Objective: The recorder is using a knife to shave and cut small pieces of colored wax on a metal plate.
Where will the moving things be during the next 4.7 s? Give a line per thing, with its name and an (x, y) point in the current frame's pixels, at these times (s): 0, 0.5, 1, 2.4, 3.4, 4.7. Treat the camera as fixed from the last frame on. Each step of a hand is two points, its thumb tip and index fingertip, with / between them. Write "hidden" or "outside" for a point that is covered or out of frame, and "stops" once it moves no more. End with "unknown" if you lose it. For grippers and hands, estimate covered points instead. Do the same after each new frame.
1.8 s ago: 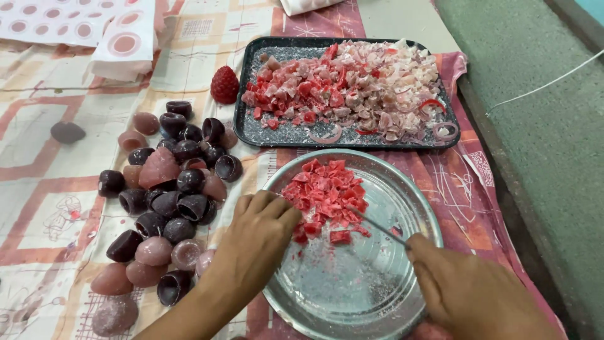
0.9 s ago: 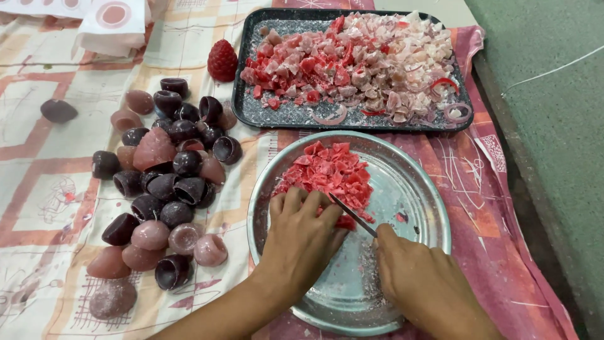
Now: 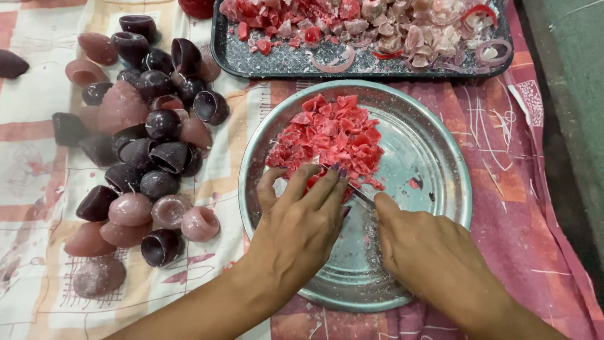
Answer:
knife with pale handle: (363, 197) (364, 200) (396, 140) (539, 4) (482, 140) (374, 133)
round metal plate: (355, 195) (355, 195) (355, 195) (402, 110) (366, 196) (344, 216)
heap of chopped red wax: (327, 137) (327, 137) (327, 137) (335, 44) outside outside
small brownish-pink wax piece: hidden hidden (236, 318) hidden hidden (307, 187)
left hand: (338, 212)/(341, 180) (340, 226)/(341, 192) (377, 283)/(404, 239) (237, 56)/(247, 72) (231, 167)/(232, 134) (302, 201)/(295, 189)
right hand: (381, 223)/(382, 203) (392, 229)/(388, 210) (410, 164)/(419, 159) (525, 58)/(518, 51) (472, 159)/(481, 123) (403, 172)/(393, 138)

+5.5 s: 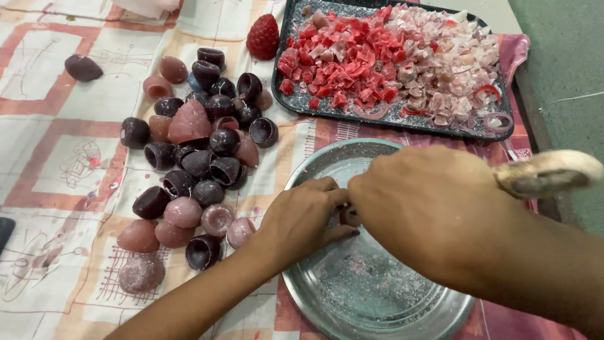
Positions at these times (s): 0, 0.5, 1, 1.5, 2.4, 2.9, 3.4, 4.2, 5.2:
knife with pale handle: (505, 178) (411, 135) (418, 137) (492, 197) (384, 240) (407, 229) (369, 219) (366, 227) (358, 228)
small brownish-pink wax piece: (348, 214) (348, 214) (348, 214) (348, 214) (362, 213) (347, 216) (351, 218) (358, 222) (358, 222)
left hand: (349, 233)/(344, 210) (344, 225)/(344, 201) (354, 229)/(347, 197) (350, 228)/(344, 208) (344, 210)/(359, 180) (359, 226)/(344, 215) (361, 216)/(350, 193) (363, 212)/(385, 136) (355, 202)/(378, 144)
right hand: (380, 211)/(391, 210) (351, 206)/(349, 194) (352, 206)/(351, 197) (379, 217)/(385, 215) (398, 254)/(385, 236) (417, 248)/(413, 219) (380, 236)/(384, 223) (381, 248)/(380, 227) (377, 243)/(375, 230)

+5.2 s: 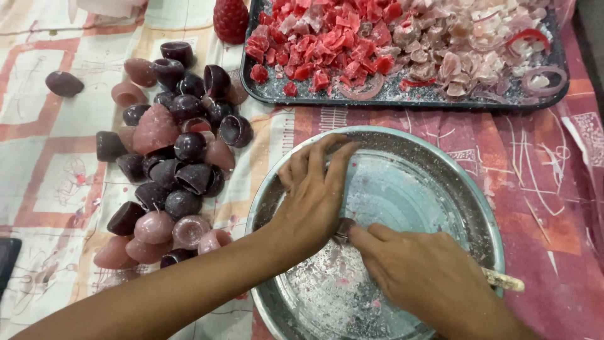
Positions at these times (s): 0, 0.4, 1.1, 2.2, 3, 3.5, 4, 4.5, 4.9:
knife with pale handle: (344, 238) (341, 257) (357, 230) (345, 256) (373, 243) (362, 235) (360, 240) (358, 231) (353, 291)
small brownish-pink wax piece: (343, 229) (343, 229) (343, 229) (343, 229) (343, 229) (343, 229) (343, 229) (343, 229) (315, 196)
left hand: (338, 210)/(353, 144) (325, 196)/(342, 164) (369, 171)/(367, 128) (372, 177)/(372, 134) (338, 263)/(335, 219) (392, 183)/(401, 151) (361, 189)/(389, 148) (335, 163)/(352, 145) (313, 226)/(318, 196)
right hand: (364, 256)/(364, 239) (379, 279)/(382, 268) (380, 252)/(378, 235) (372, 278)/(378, 273) (414, 278)/(420, 270) (383, 261)/(383, 245) (385, 267)/(382, 245) (388, 261)/(390, 247) (384, 305)/(394, 301)

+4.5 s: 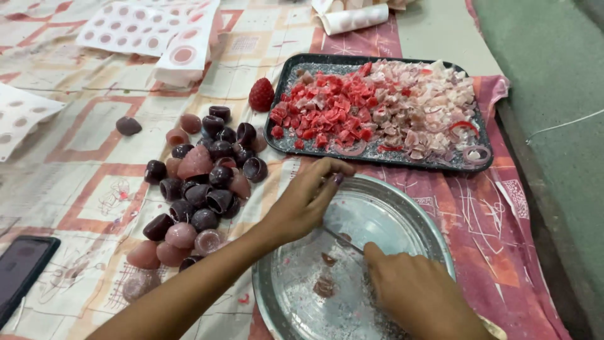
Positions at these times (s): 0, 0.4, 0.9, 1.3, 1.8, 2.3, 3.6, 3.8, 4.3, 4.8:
knife with pale handle: (351, 245) (345, 298) (354, 238) (340, 248) (343, 246) (342, 240) (327, 240) (328, 242) (337, 232) (341, 228)
small brownish-pink wax piece: (343, 239) (317, 212) (312, 240) hidden hidden hidden (356, 196) stops
left hand: (337, 181)/(350, 170) (316, 235)/(321, 211) (321, 258)/(307, 238) (360, 186)/(362, 159) (365, 205)/(380, 187) (366, 203)/(377, 190) (310, 254)/(297, 194) (316, 283)/(306, 212) (313, 257)/(298, 203) (268, 247)/(278, 213)
right hand: (375, 270)/(377, 261) (371, 309)/(380, 310) (373, 260)/(377, 251) (355, 272)/(357, 254) (357, 260)/(359, 257) (354, 253)/(359, 253) (337, 260)/(347, 255) (339, 260)/(349, 257) (351, 253)/(359, 252) (348, 247)/(358, 247)

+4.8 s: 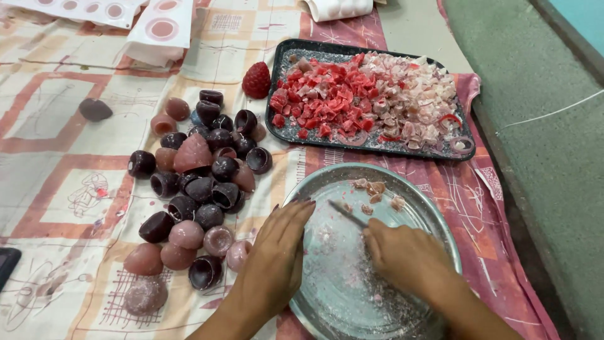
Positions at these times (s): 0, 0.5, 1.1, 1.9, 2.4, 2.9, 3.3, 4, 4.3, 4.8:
knife with pale handle: (357, 220) (379, 212) (356, 241) (340, 278) (340, 250) (330, 237) (373, 190) (356, 220) (353, 221) (353, 226)
left hand: (297, 241)/(309, 206) (300, 238)/(307, 210) (299, 241)/(308, 208) (286, 237)/(289, 182) (288, 237)/(287, 182) (290, 239)/(287, 183) (290, 237)/(287, 184) (291, 238)/(288, 186) (297, 232)/(291, 184) (197, 152)/(189, 137)
right hand: (367, 238)/(374, 237) (390, 230)/(395, 233) (372, 258)/(372, 257) (363, 293)/(368, 292) (364, 258)/(365, 258) (350, 245)/(353, 248) (384, 205)/(392, 215) (371, 234)/(377, 235) (365, 237)/(373, 237) (363, 242)/(371, 238)

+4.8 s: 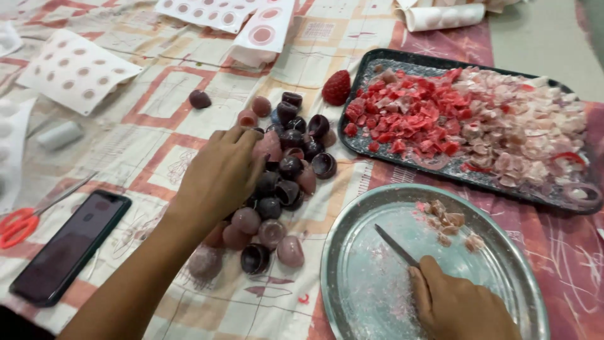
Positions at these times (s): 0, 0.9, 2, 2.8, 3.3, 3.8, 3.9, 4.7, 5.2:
knife with pale handle: (406, 255) (411, 252) (411, 254) (407, 255) (407, 256) (407, 256) (406, 255) (441, 270) (412, 265)
pale pink wax shell: (245, 220) (245, 220) (251, 212) (241, 201) (247, 221) stops
dusky pink wax shell: (236, 237) (236, 237) hidden (250, 220) (232, 241) stops
dark purple wax shell: (236, 172) (236, 172) (236, 172) (236, 172) (236, 172) (239, 163) (234, 161) (419, 285) (392, 285)
left hand: (260, 156)/(256, 141) (214, 233)/(207, 211) (254, 220)/(240, 202) (251, 209)/(243, 184) (236, 197)/(232, 172) (233, 166)/(224, 167) (227, 165)/(221, 168) (392, 281)/(396, 284) (395, 306)/(402, 269)
right hand: (415, 276)/(425, 273) (417, 266)/(432, 269) (416, 270)/(430, 273) (418, 273)/(429, 278) (418, 275)/(430, 277) (417, 274)/(429, 275) (416, 274)/(428, 275) (410, 296)/(419, 269) (399, 292)/(415, 270)

